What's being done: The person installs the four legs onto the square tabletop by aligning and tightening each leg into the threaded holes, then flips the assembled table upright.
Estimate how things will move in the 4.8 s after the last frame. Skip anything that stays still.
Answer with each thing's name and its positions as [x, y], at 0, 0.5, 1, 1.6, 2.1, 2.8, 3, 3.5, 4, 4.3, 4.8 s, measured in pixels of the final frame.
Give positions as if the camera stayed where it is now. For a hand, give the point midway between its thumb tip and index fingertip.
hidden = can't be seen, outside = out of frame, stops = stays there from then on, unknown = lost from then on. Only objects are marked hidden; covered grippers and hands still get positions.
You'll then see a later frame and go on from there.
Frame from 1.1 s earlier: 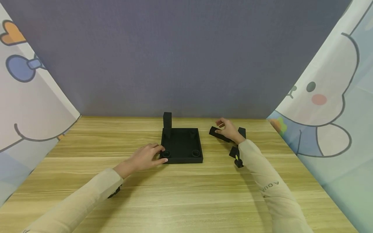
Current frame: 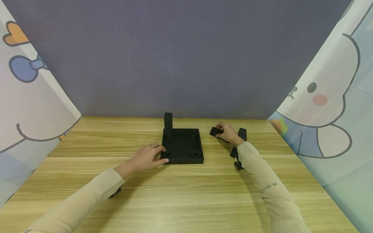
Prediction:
black table leg: [221, 135] [222, 135] [222, 133] [222, 130] [223, 128] [221, 123] [219, 123] [215, 123] [208, 121] [204, 119] [197, 121]
right hand: [216, 132] [217, 131] [218, 128] [219, 125] [221, 122] [222, 117] [221, 117] [217, 116] [211, 114] [207, 112] [199, 113]

